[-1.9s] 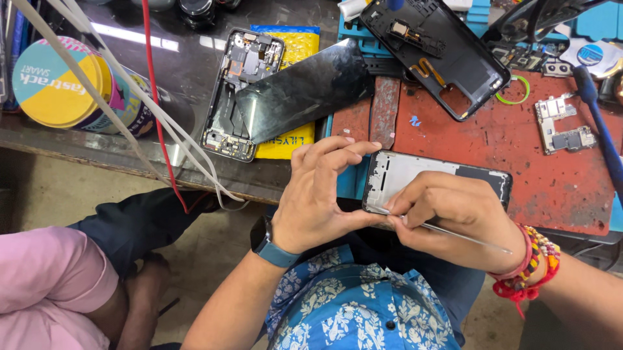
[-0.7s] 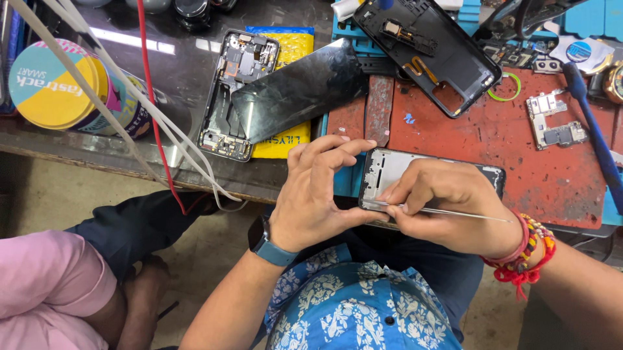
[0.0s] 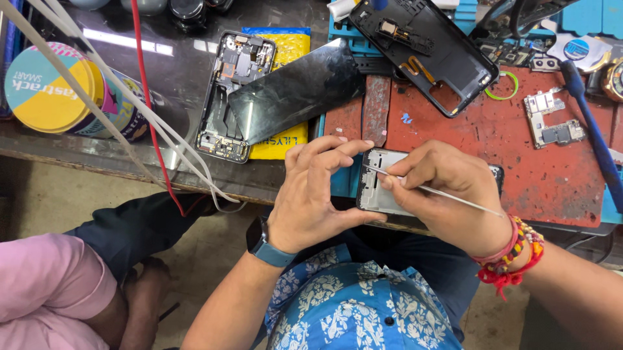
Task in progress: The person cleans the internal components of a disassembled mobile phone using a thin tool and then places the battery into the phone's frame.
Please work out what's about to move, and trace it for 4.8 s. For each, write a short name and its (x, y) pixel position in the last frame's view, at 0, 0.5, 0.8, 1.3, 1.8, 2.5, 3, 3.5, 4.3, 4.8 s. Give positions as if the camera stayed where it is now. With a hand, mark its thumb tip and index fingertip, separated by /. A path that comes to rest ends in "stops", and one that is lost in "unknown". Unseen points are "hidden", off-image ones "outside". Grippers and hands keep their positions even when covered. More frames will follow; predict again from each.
thin metal scraping tool: (434, 192) (437, 192) (428, 202) (423, 184) (419, 189) (419, 192) (416, 216) (411, 228) (414, 223) (420, 195)
left hand: (380, 219)/(347, 160) (382, 219)/(349, 160) (381, 220)/(350, 159) (382, 218)/(350, 160) (380, 217)/(349, 160) (380, 218)/(350, 161) (378, 220)/(351, 162) (374, 207)/(349, 163) (378, 217)/(349, 166) (379, 220)/(349, 167)
right hand: (389, 186)/(411, 189) (395, 192)/(413, 191) (403, 194)/(386, 172) (403, 186)/(374, 162) (401, 190)/(366, 167) (405, 189)/(369, 173) (389, 211)/(364, 197) (382, 225)/(359, 206) (390, 221)/(360, 200) (404, 191)/(369, 172)

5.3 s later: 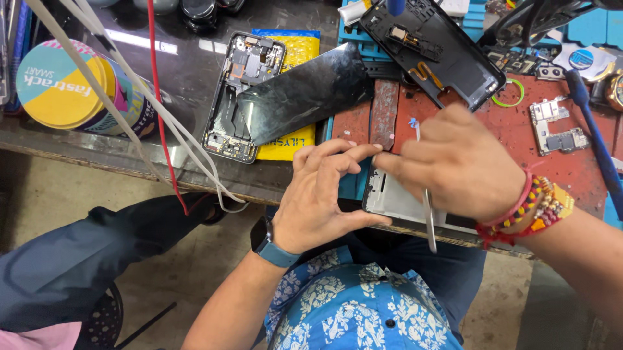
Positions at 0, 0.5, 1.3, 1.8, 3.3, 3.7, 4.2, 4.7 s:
thin metal scraping tool: (425, 190) (422, 203) (423, 216) (514, 200) (489, 195) (474, 187) (472, 186) (457, 188)
left hand: (385, 222)/(354, 170) (383, 221)/(355, 166) (383, 220)/(357, 168) (387, 218)/(360, 164) (393, 223)/(387, 167) stops
right hand: (406, 182)/(381, 164) (395, 194)/(373, 179) (394, 211)/(370, 190) (453, 168)/(470, 167) (446, 183)/(466, 187) (439, 180)/(454, 178) (434, 176)/(449, 173) (424, 181)/(438, 178)

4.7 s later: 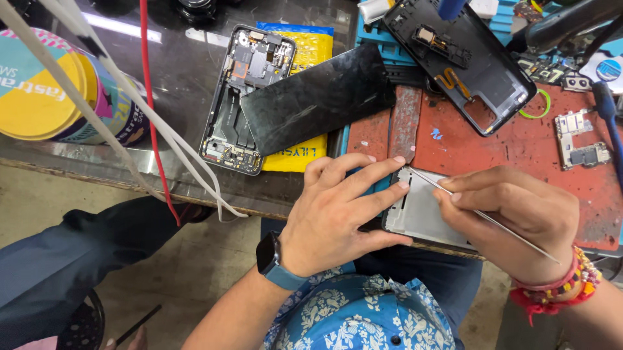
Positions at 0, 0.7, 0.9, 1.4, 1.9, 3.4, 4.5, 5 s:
thin metal scraping tool: (484, 215) (483, 205) (480, 202) (472, 200) (540, 174) (599, 189) (619, 267) (603, 251)
right hand: (445, 203)/(462, 202) (443, 191)/(458, 190) (441, 195)/(453, 191) (433, 187)/(428, 167) (515, 139)/(492, 140) (578, 151)/(554, 150) (566, 236)/(581, 222) (565, 281)/(559, 256)

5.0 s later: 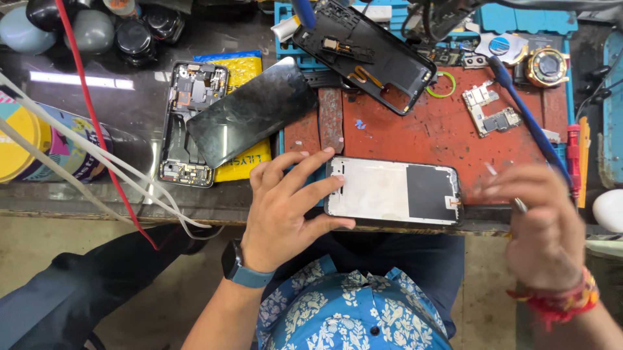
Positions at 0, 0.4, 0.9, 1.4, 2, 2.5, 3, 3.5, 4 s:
thin metal scraping tool: (508, 191) (524, 208) (532, 211) (534, 212) (529, 203) (528, 195) (532, 196) (518, 199) (520, 201)
left hand: (350, 226)/(338, 180) (350, 227)/(340, 182) (351, 228)/(342, 183) (352, 232)/(362, 190) (413, 228)/(425, 197) stops
right hand: (485, 224)/(479, 203) (480, 196)/(495, 195) (481, 190)/(502, 198) (485, 196)/(496, 193) (477, 179)/(500, 191) (480, 172)/(503, 188) (484, 177)/(509, 187) (469, 178)/(492, 187) (469, 176)/(492, 187)

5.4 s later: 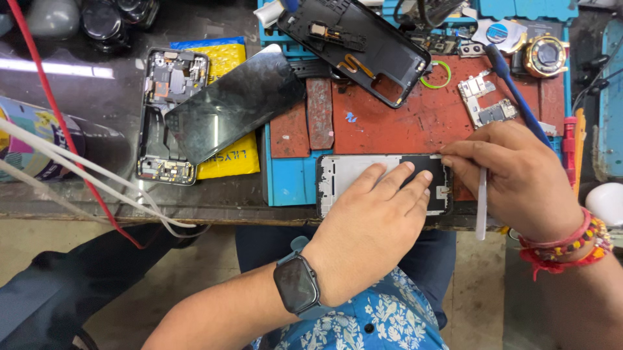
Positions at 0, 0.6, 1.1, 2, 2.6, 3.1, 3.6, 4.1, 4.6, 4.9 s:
thin metal scraping tool: (482, 187) (518, 182) (517, 190) (513, 191) (500, 190) (496, 193) (501, 195) (498, 195) (535, 185) (455, 166)
right hand: (447, 163)/(447, 149) (485, 135)/(488, 143) (462, 172)/(482, 173) (459, 171)/(484, 177) (452, 177)/(470, 175) (451, 182)/(467, 178) (451, 177)/(468, 173) (451, 184)/(467, 176) (478, 152)/(487, 151) (427, 155)/(428, 144)

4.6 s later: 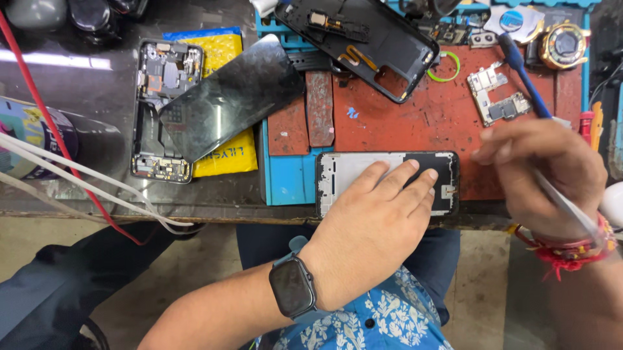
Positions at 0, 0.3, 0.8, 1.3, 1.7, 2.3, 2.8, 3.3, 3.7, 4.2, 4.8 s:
thin metal scraping tool: (550, 190) (463, 167) (465, 170) (475, 166) (480, 168) (465, 186) (482, 182) (463, 174) (448, 164) (524, 191) (518, 192)
right hand: (488, 153)/(499, 152) (433, 154)/(435, 143) (439, 164)/(445, 144) (451, 160)/(451, 142) (441, 158)/(446, 145) (440, 163)/(441, 147) (456, 159)/(460, 146) (440, 160)/(441, 149) (423, 151)/(427, 137) (465, 183)/(482, 173) (459, 170)/(483, 169)

